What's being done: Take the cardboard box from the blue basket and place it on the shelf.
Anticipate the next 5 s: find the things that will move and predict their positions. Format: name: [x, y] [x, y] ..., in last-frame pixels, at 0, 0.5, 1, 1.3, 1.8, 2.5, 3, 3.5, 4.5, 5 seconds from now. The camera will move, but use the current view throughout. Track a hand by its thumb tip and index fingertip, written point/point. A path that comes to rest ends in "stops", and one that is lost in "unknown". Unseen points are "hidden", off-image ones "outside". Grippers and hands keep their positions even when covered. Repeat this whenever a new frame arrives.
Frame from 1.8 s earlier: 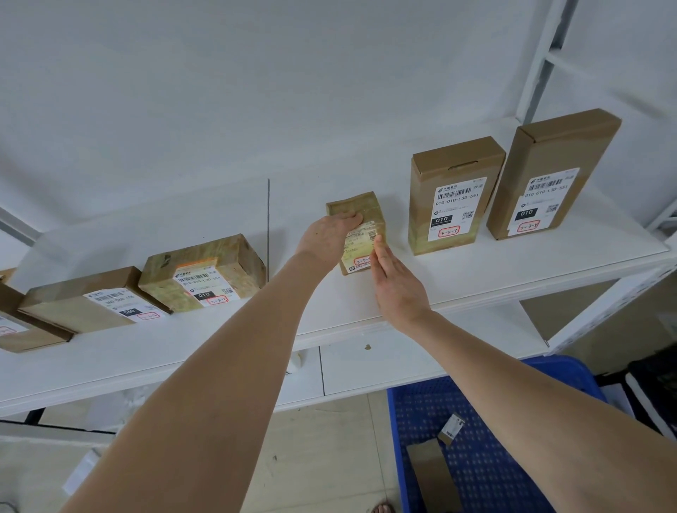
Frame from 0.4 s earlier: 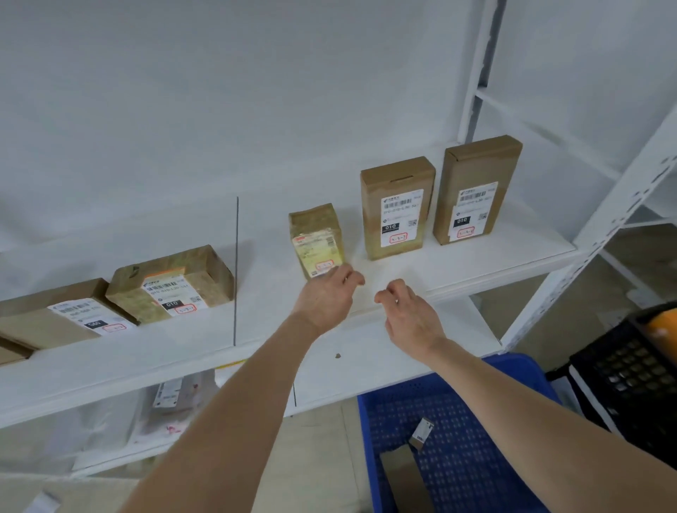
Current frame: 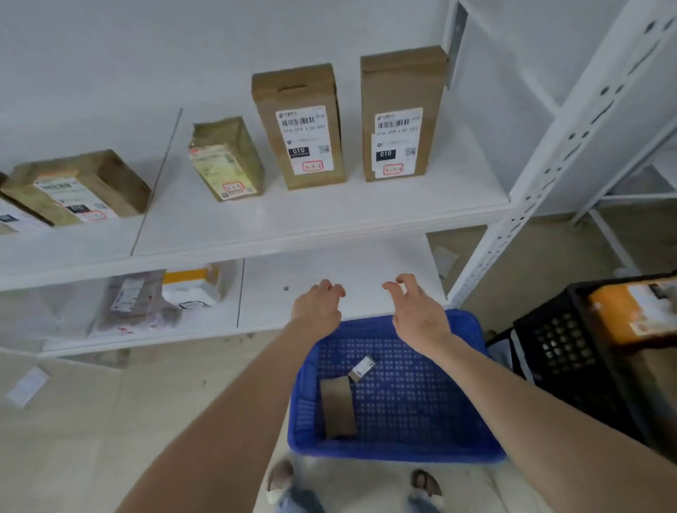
tiny cardboard box with white label: [362, 369] [362, 369] [366, 367] [378, 368] [376, 332] [339, 253] [260, 235] [229, 248] [171, 215] [169, 218]
left hand: [330, 305]/[341, 289] [357, 378]/[355, 362] [365, 385]/[354, 363] [370, 380]/[369, 362] [366, 330]/[363, 329] [333, 258]/[331, 243] [224, 224]/[229, 225] [180, 231]/[200, 237] [120, 197]/[140, 192] [125, 221]/[135, 210]
right hand: [400, 310]/[386, 280] [400, 372]/[396, 345] [368, 372]/[372, 375] [379, 355]/[373, 369] [389, 331]/[386, 329] [345, 266]/[346, 269] [277, 235]/[277, 240] [246, 231]/[249, 240] [180, 212]/[191, 193] [190, 223]/[183, 203]

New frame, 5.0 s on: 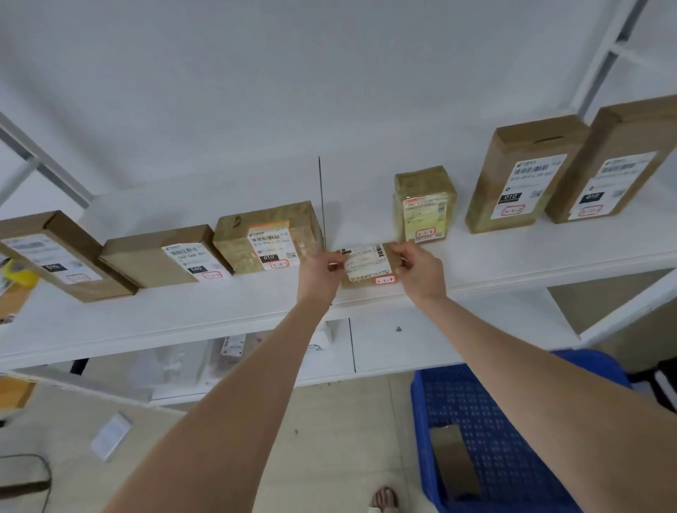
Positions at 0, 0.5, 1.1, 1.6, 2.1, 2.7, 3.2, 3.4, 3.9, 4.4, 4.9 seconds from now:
tiny cardboard box with white label: [369, 264] [376, 264] [374, 264] [367, 251] [359, 236] [357, 230] stops
flat cardboard box with 060 label: [455, 461] [455, 461] [455, 461] [455, 461] [455, 461] [455, 461] [455, 461] [455, 461] [455, 461] [455, 460] [469, 437]
left hand: [338, 270]/[342, 259] [348, 271]/[362, 253] [337, 302]/[354, 286] [338, 271]/[353, 260] [336, 243]/[350, 233] [336, 241]/[350, 228] [379, 253]/[391, 239] [430, 289]/[447, 274] [527, 398]/[518, 377] [458, 457]/[441, 450] [470, 414]/[453, 418]
right hand: [402, 270]/[390, 250] [400, 269]/[390, 251] [403, 262]/[388, 257] [396, 254]/[382, 246] [384, 246]/[374, 231] [383, 246]/[372, 218] [440, 263]/[429, 240] [491, 283]/[476, 260] [565, 389]/[553, 355] [482, 455]/[486, 441] [493, 407]/[482, 424]

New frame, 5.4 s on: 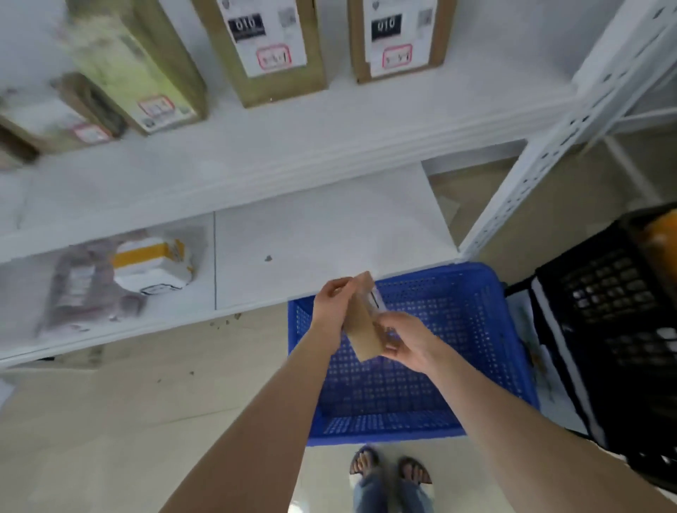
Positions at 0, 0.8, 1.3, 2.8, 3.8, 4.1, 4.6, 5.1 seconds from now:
flat cardboard box with 060 label: [365, 316] [351, 121] [244, 227] [162, 215] [339, 11] outside outside outside
left hand: [359, 281]/[355, 284] [222, 124]/[226, 139] [145, 207]/[117, 171] [44, 170]/[112, 183] [256, 13]/outside outside [299, 22]/[292, 4] [306, 23]/[290, 26]
right hand: [371, 323]/[367, 323] [448, 160]/[437, 173] [272, 186]/[302, 134] [193, 128]/[218, 143] outside outside outside outside

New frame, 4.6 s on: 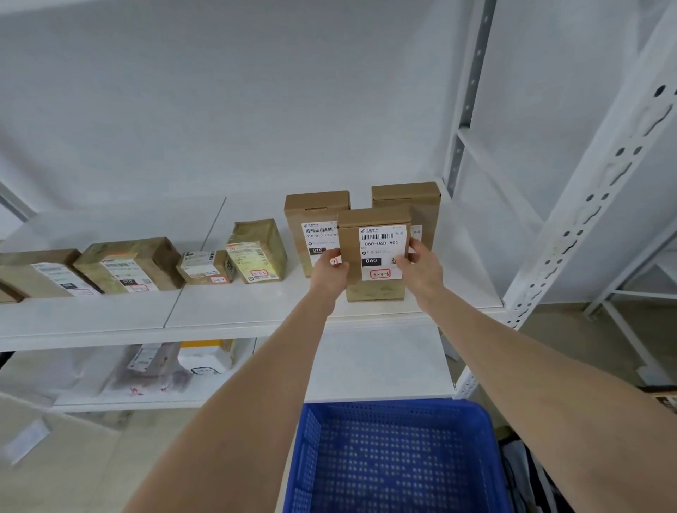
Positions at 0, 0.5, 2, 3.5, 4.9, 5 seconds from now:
left hand: [342, 267]/[342, 253] [346, 270]/[338, 263] [312, 251]/[311, 225] [247, 234]/[253, 214] outside outside
right hand: [399, 256]/[404, 238] [392, 262]/[399, 248] [362, 238]/[367, 210] [257, 222]/[265, 191] [3, 270]/[18, 236] [12, 277]/[25, 235]

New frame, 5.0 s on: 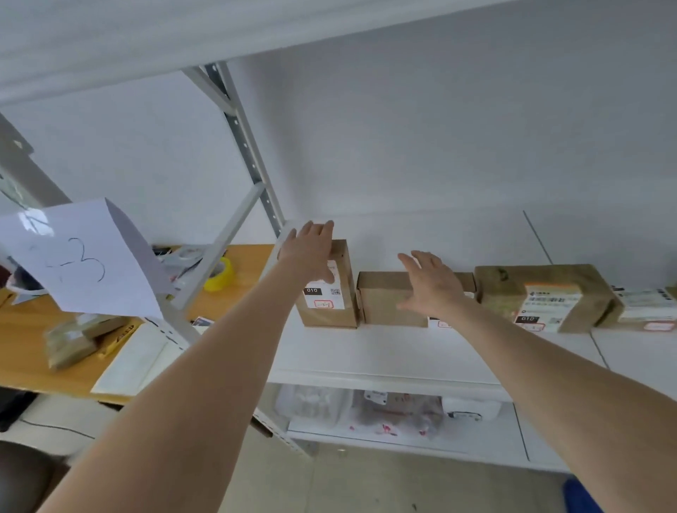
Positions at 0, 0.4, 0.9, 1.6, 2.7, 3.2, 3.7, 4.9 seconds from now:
tiny cardboard box with white label: [642, 309] [642, 309] [642, 309] [642, 309] [610, 319] [647, 320] [670, 323] [670, 323]
upright cardboard box with 010 label: [326, 285] [319, 286] [295, 293] stops
long flat cardboard box: [413, 299] [405, 300] [377, 303] stops
wide taped box with orange-edged label: [544, 298] [544, 298] [544, 298] [506, 302] [495, 309] stops
left hand: [331, 278]/[328, 219] [317, 276]/[326, 243] [355, 282]/[367, 222] [472, 289]/[479, 269] [568, 325]/[555, 268] [597, 312]/[599, 293] [597, 316]/[600, 294] outside
right hand: [397, 303]/[401, 251] [390, 301]/[382, 270] [388, 280]/[406, 239] [518, 298]/[514, 272] [596, 322]/[590, 281] outside outside/[669, 260] outside

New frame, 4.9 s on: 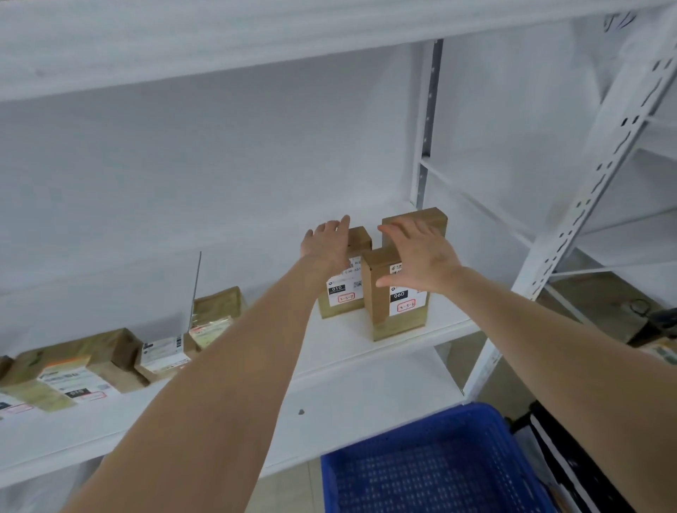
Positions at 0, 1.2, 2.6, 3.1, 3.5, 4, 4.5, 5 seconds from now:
flat cardboard box with 060 label: [398, 293] [358, 302] [290, 284] [295, 277] stops
cardboard box with slotted top and 010 label: [344, 275] [338, 270] [346, 269] [348, 267] [348, 267] [353, 263] stops
tall cardboard box with 010 label: [419, 235] [419, 235] [419, 235] [419, 235] [419, 235] [413, 255] [406, 250] [406, 250]
left hand: [344, 260]/[344, 214] [330, 273]/[348, 246] [276, 269]/[275, 244] [279, 264]/[283, 234] [283, 272]/[277, 229] [339, 251]/[328, 224] [326, 262]/[315, 218] [230, 290]/[208, 262]
right hand: [374, 280]/[379, 220] [348, 283]/[341, 250] [340, 248]/[317, 228] [343, 248]/[318, 225] [337, 258]/[324, 213] [406, 241]/[392, 215] [379, 255]/[374, 203] [261, 283]/[259, 257]

